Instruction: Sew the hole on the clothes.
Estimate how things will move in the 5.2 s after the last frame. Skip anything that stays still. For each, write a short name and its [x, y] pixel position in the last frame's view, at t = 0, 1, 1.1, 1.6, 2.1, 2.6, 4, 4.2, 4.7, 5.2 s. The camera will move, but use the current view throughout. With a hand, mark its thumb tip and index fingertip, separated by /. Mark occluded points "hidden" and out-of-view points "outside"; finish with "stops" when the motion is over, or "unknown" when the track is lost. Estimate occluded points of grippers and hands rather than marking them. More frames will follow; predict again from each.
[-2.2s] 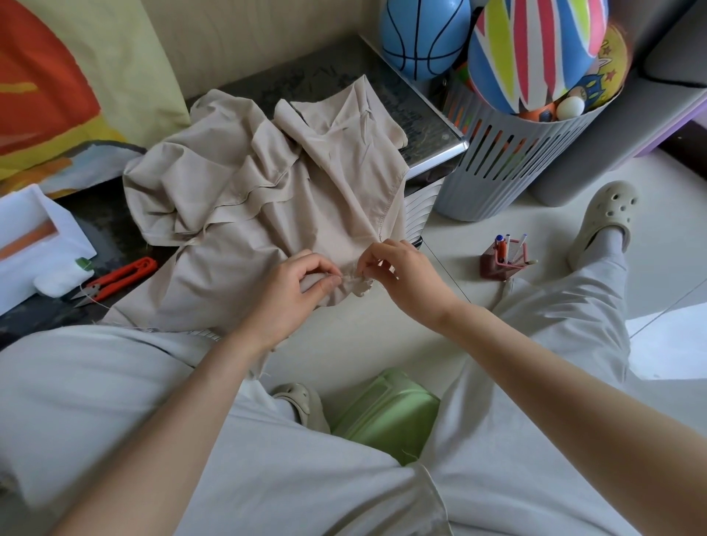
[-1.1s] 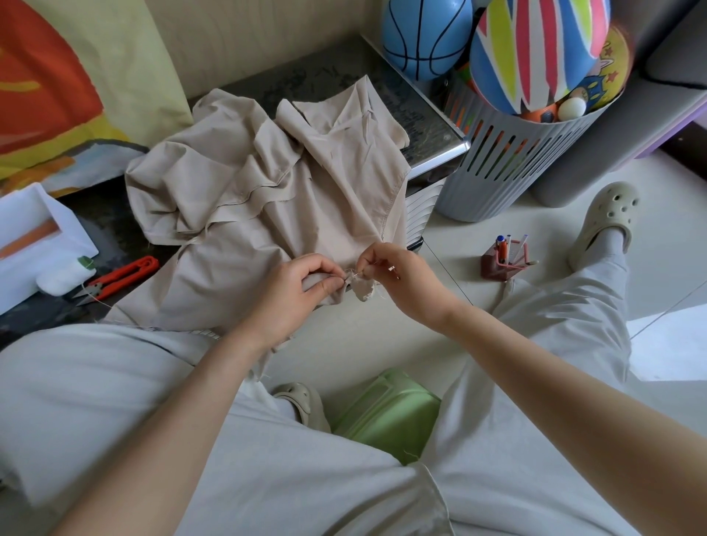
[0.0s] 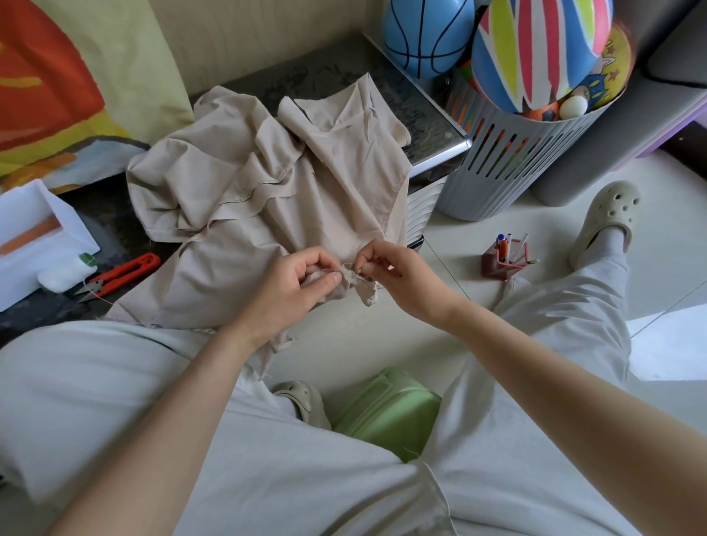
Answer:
sewing needle with white thread: [351, 269] [352, 260] [362, 255] [353, 258] hidden hidden hidden hidden [420, 278] [427, 300]
right hand: [363, 265]/[358, 270] [360, 261]/[355, 256] [355, 263]/[349, 255] [355, 264]/[349, 256] [344, 259]/[345, 261] [396, 235]/[397, 247] [385, 282]/[379, 271] [350, 276]/[350, 279] [398, 282]/[404, 288] [412, 314]/[405, 313]

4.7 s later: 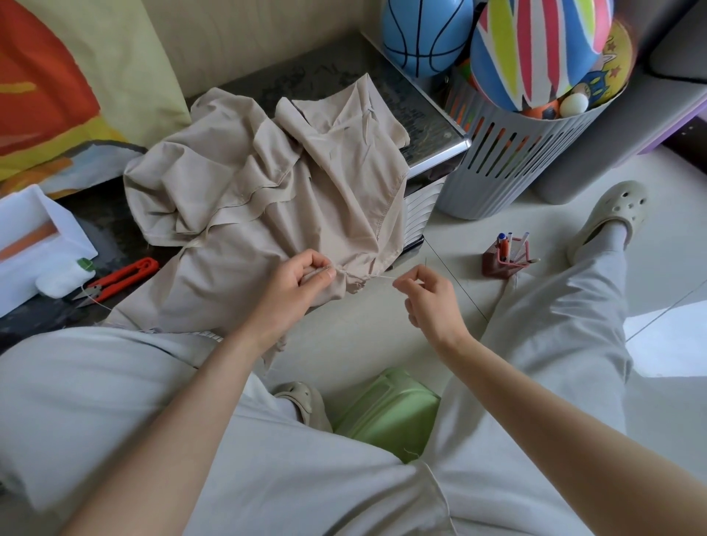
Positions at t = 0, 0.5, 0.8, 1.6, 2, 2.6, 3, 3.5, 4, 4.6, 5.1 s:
sewing needle with white thread: [420, 281] [427, 302] [372, 271] [381, 264] [378, 264] [374, 267] [374, 269] [372, 269] [345, 277] [344, 276] [339, 275]
left hand: [333, 270]/[333, 275] [337, 273]/[340, 278] [343, 280]/[350, 281] [340, 283]/[341, 286] [334, 281]/[337, 284] [327, 276]/[328, 280] [330, 274]/[329, 276] [332, 277]/[333, 279] [336, 278]/[340, 276] [326, 270]/[331, 273] [327, 273]/[330, 276]
right hand: [397, 285]/[403, 290] [412, 316]/[404, 315] [371, 282]/[366, 264] [357, 280]/[367, 288] [365, 274]/[371, 277] [368, 292]/[346, 286] [357, 295]/[353, 301] [351, 292]/[350, 300] [350, 282]/[352, 292] [356, 286]/[343, 290] [343, 277]/[347, 286]

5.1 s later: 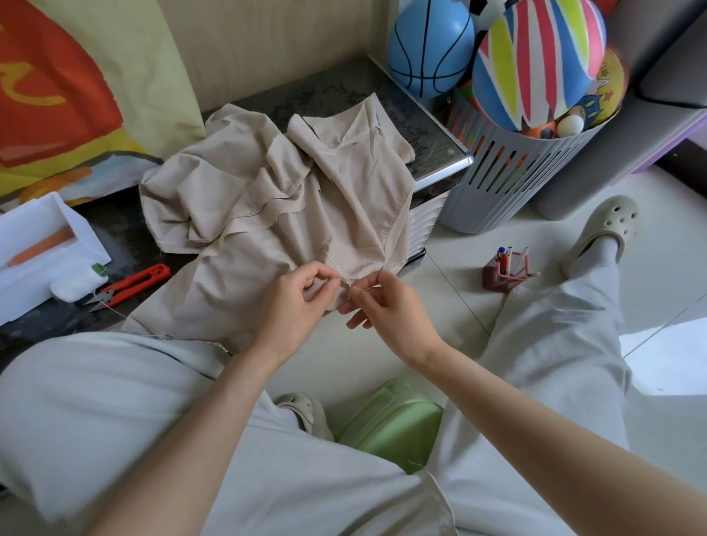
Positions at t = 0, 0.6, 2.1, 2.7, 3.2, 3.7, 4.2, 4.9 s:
sewing needle with white thread: [348, 283] [342, 270] [409, 258] [402, 282] [431, 297] [453, 300] [395, 269] [379, 267]
left hand: [335, 281]/[339, 284] [349, 286]/[351, 287] [339, 293]/[342, 296] [347, 297]/[350, 298] [350, 295]/[352, 297] [351, 295]/[355, 298] [355, 292]/[357, 296] [357, 308]/[358, 308]
right hand: [351, 285]/[355, 294] [361, 262]/[349, 280] [390, 263]/[388, 271] [380, 287]/[393, 299] [418, 302]/[419, 317] [445, 303]/[435, 315] [394, 271]/[373, 276] [376, 272]/[373, 283]

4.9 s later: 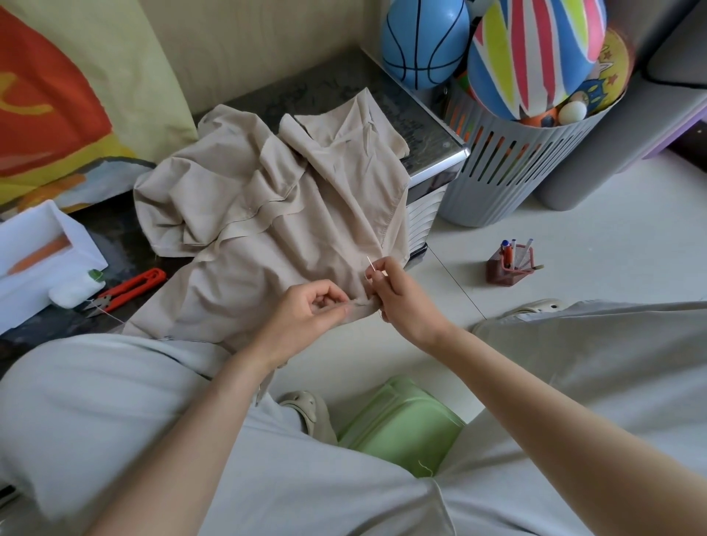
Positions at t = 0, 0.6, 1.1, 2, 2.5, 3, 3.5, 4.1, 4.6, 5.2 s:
sewing needle with white thread: [372, 265] [365, 280] [384, 292] [450, 254] [367, 286] [363, 297] [360, 299] [355, 300] stops
left hand: [350, 307]/[350, 307] [346, 295]/[349, 296] stops
right hand: [370, 270]/[367, 281] [378, 280]/[372, 284] [397, 285]/[394, 292] [459, 260]/[450, 264] [387, 283]/[370, 285] [384, 290]/[364, 295] [380, 291]/[362, 296] [378, 293]/[360, 299] [364, 289]/[365, 281] [357, 297]/[346, 289]

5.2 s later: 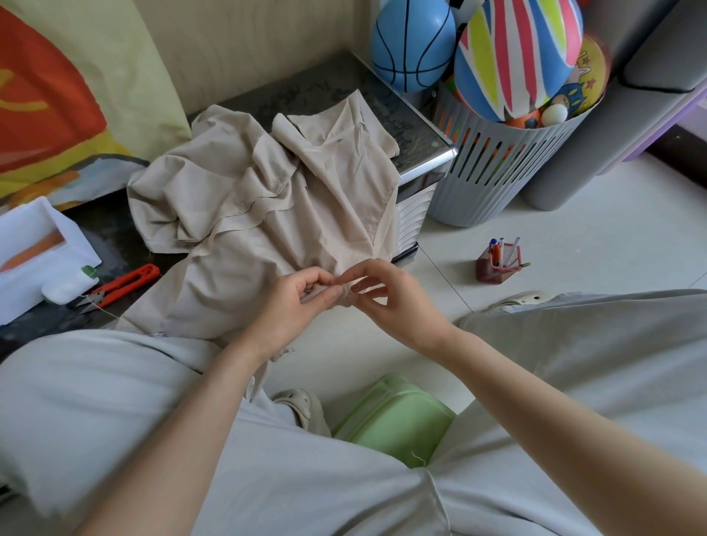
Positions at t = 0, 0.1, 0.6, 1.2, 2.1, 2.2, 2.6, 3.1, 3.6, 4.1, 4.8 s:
sewing needle with white thread: [344, 296] [336, 313] [351, 317] [357, 274] [367, 281] [381, 289] [416, 314] [368, 279] [371, 279] [393, 313] [353, 279]
left hand: [341, 289]/[344, 289] [343, 289]/[346, 288] [338, 287]/[343, 288] [330, 287]/[330, 293] [341, 295]/[340, 300] [335, 290]/[333, 296] [322, 278]/[322, 287] [327, 278]/[329, 286] [326, 280]/[327, 286] [325, 280]/[325, 288] [331, 284]/[333, 292]
right hand: [350, 290]/[338, 282] [356, 292]/[338, 285] [345, 301]/[332, 284] [363, 260]/[347, 265] [364, 294]/[367, 309] [368, 304]/[370, 317] [410, 325]/[411, 336] [348, 292]/[348, 299] [359, 293]/[367, 306] [390, 331]/[388, 338] [337, 286]/[345, 301]

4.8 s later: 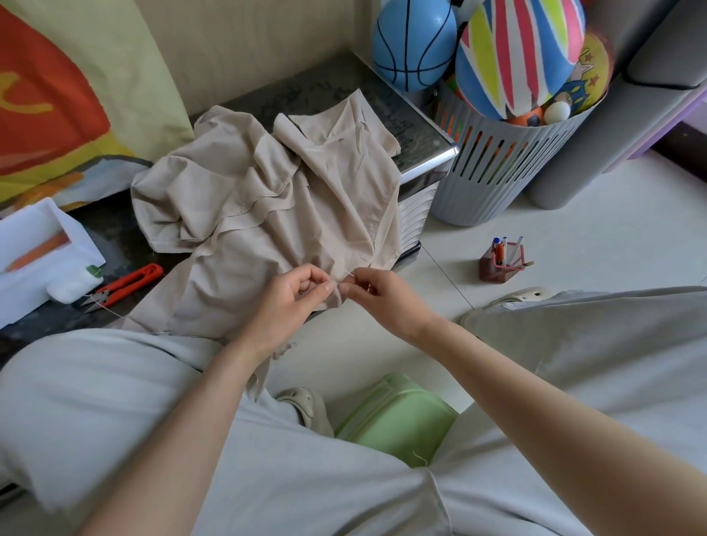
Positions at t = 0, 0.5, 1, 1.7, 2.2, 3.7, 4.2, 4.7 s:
sewing needle with white thread: [353, 277] [369, 275] [368, 273] [368, 274] [367, 274] [355, 288] [345, 283] [349, 289]
left hand: [332, 282]/[333, 290] [342, 292]/[336, 297] [331, 290]/[332, 294] [327, 287]/[327, 291] [327, 286]/[325, 289] [329, 284]/[331, 285] [323, 277]/[324, 278] [326, 282]/[329, 284]
right hand: [338, 284]/[346, 299] [352, 284]/[362, 302] [361, 291]/[351, 298] [355, 299]/[352, 307] [349, 295]/[348, 305] [341, 289]/[341, 294] [350, 285]/[337, 285] [342, 289]/[341, 295]

